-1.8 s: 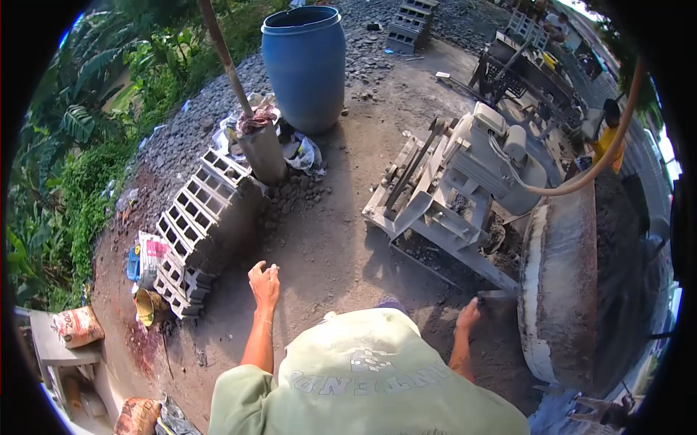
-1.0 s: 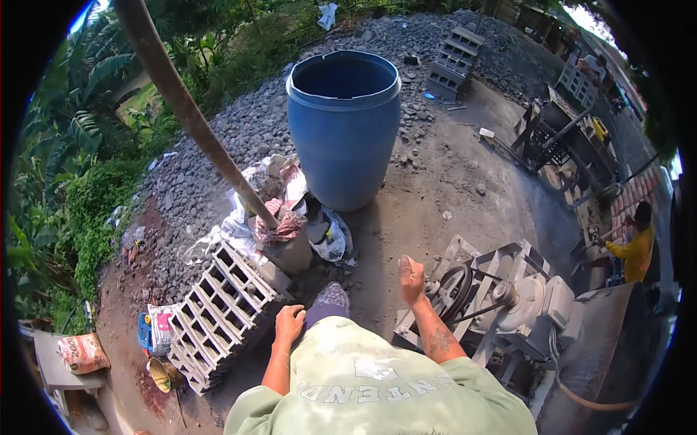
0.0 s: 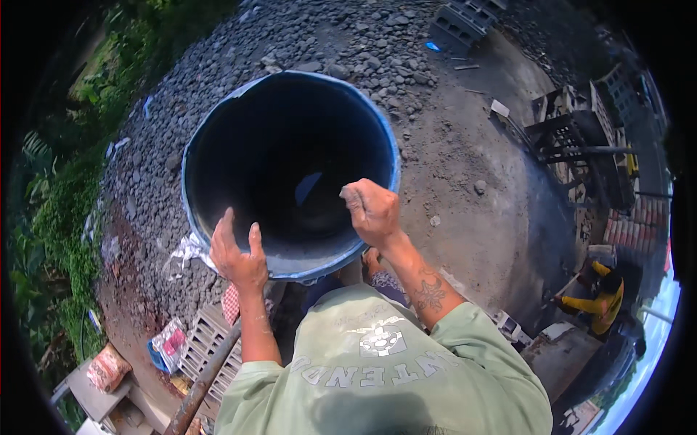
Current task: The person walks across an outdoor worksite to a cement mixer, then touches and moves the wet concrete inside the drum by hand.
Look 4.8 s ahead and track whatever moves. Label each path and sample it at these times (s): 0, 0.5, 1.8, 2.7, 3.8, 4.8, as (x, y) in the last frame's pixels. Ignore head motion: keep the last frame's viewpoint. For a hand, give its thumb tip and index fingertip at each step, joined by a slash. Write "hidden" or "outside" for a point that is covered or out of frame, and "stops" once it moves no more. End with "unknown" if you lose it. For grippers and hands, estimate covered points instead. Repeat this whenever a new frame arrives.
blue plastic barrel: (291, 176) (264, 180) (279, 170) (266, 213) (300, 175) hidden
left hand: (252, 226)/(230, 210) (217, 215)/(216, 222) (205, 244)/(198, 242) (230, 301)/(231, 300) (301, 200)/(289, 211) (470, 23)/(467, 23)
right hand: (343, 190)/(349, 194) (313, 246)/(326, 232) (380, 76)/(371, 76) (476, 117)/(473, 123) (493, 134)/(491, 143) (516, 145)/(513, 148)

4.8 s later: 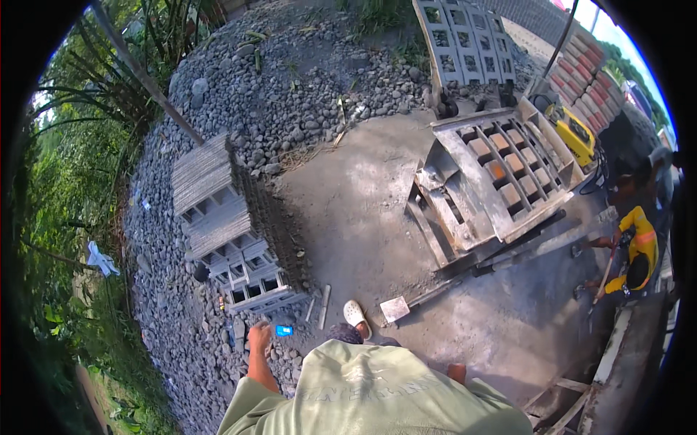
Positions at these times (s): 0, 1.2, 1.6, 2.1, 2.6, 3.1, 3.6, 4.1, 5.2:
left hand: (268, 327)/(267, 323) (302, 118)/(300, 122) (398, 61)/(398, 64) (383, 79)/(378, 81) (474, 47)/(473, 49) (453, 67)/(448, 68) (506, 43)/(504, 43) (508, 57)/(506, 57) (532, 45)/(530, 46)
right hand: (449, 362)/(449, 368) (405, 135)/(407, 138) (423, 151)/(424, 155) (464, 69)/(463, 73) (504, 105)/(496, 108) (527, 76)/(520, 79) (542, 80)/(536, 82) (566, 81)/(561, 80) (574, 85)/(571, 87)

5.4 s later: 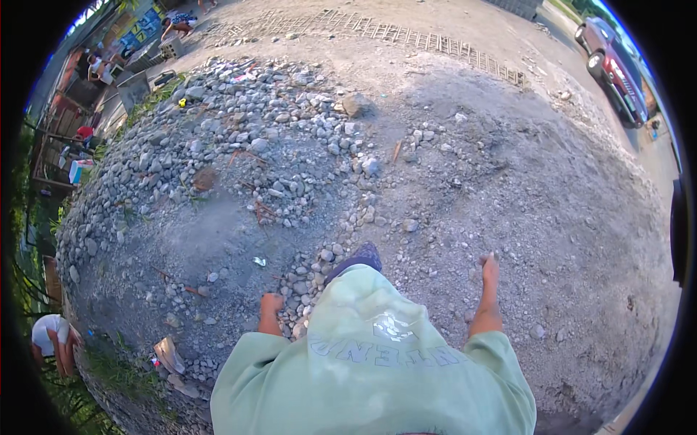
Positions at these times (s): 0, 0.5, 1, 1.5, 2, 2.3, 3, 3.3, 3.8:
left hand: (282, 299)/(281, 297) (318, 171)/(317, 172) (330, 103)/(327, 104) (339, 79)/(336, 80) (322, 54)/(319, 56) (327, 52)/(323, 55) (232, 39)/(230, 42) (236, 49)/(235, 52) (196, 51)/(194, 54)
right hand: (490, 252)/(481, 258) (501, 202)/(501, 205) (461, 104)/(460, 110) (418, 9)/(419, 15) (392, 28)/(395, 34) outside/(339, 1) (304, 16)/(307, 18) (253, 13)/(255, 14) (225, 20)/(227, 21)

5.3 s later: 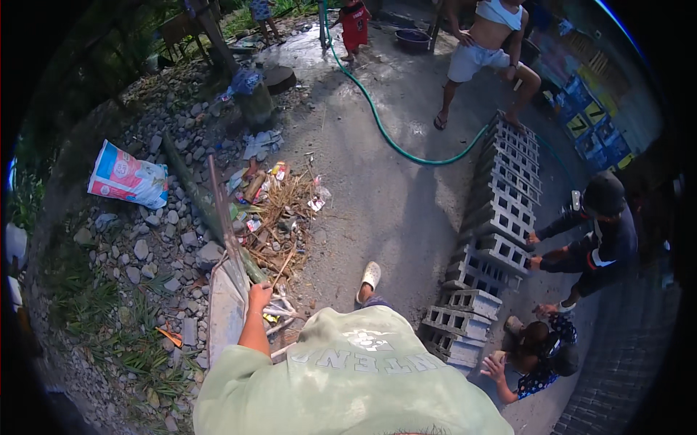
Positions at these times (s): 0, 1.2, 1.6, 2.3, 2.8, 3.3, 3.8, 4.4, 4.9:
left hand: (271, 289)/(271, 286) (305, 101)/(304, 103) (330, 71)/(329, 73) (407, 40)/(408, 41) (425, 44)/(425, 46) (482, 52)/(484, 54) (508, 72)/(509, 74) (541, 98)/(541, 102) (546, 110)/(547, 115)
right hand: (408, 359)/(409, 361) (409, 121)/(407, 126) (414, 62)/(412, 67) (423, 81)/(416, 86) (476, 66)/(473, 71) (479, 75)/(474, 77) (496, 94)/(491, 95) (506, 94)/(503, 96) (502, 74)/(500, 75)

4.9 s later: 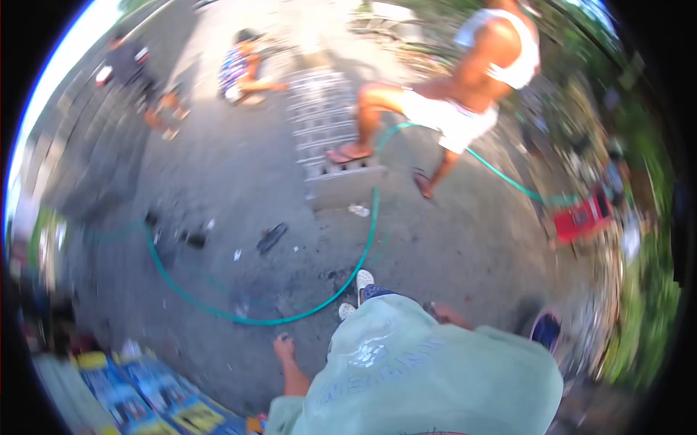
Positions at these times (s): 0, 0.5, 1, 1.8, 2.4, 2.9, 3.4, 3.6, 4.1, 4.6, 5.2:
left hand: (294, 341)/(289, 335) (298, 326)/(296, 319) (368, 282)/(366, 277) (508, 189)/(506, 185) (509, 155)/(503, 157) (487, 131)/(481, 131) (460, 95)/(457, 99) (450, 103)/(445, 108) (443, 96)/(438, 100) (367, 52)/(367, 56) (334, 45)/(334, 50)
right hand: (436, 307)/(434, 311) (457, 294)/(451, 300) (490, 349)/(480, 354) (534, 308)/(523, 309) (559, 213)/(553, 219) (544, 215)/(541, 221) (520, 135)/(517, 139) (494, 111)/(493, 115) (449, 54)/(449, 56) (430, 46)/(436, 52) (380, 19)/(385, 25)

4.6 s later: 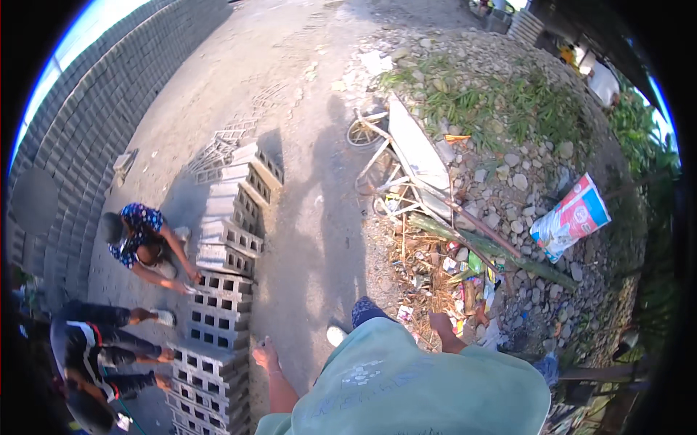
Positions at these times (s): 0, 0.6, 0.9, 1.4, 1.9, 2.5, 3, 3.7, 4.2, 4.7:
left hand: (269, 337)/(268, 342) (250, 244)/(249, 255) (251, 185)/(247, 197) (264, 104)/(261, 107) (284, 67)/(283, 69) (308, 31)/(305, 35) (321, 20)/(318, 23) (352, 5)/(352, 5) (370, 7)/(370, 8) (410, 3)/(410, 5)
right hand: (429, 310)/(435, 318) (375, 173)/(383, 187) (362, 100)/(371, 114) (357, 148)/(362, 156) (366, 52)/(369, 54) (362, 58)/(363, 62) (383, 17)/(386, 24) (373, 31)/(373, 32) (413, 10)/(414, 13) (412, 18)/(414, 21)

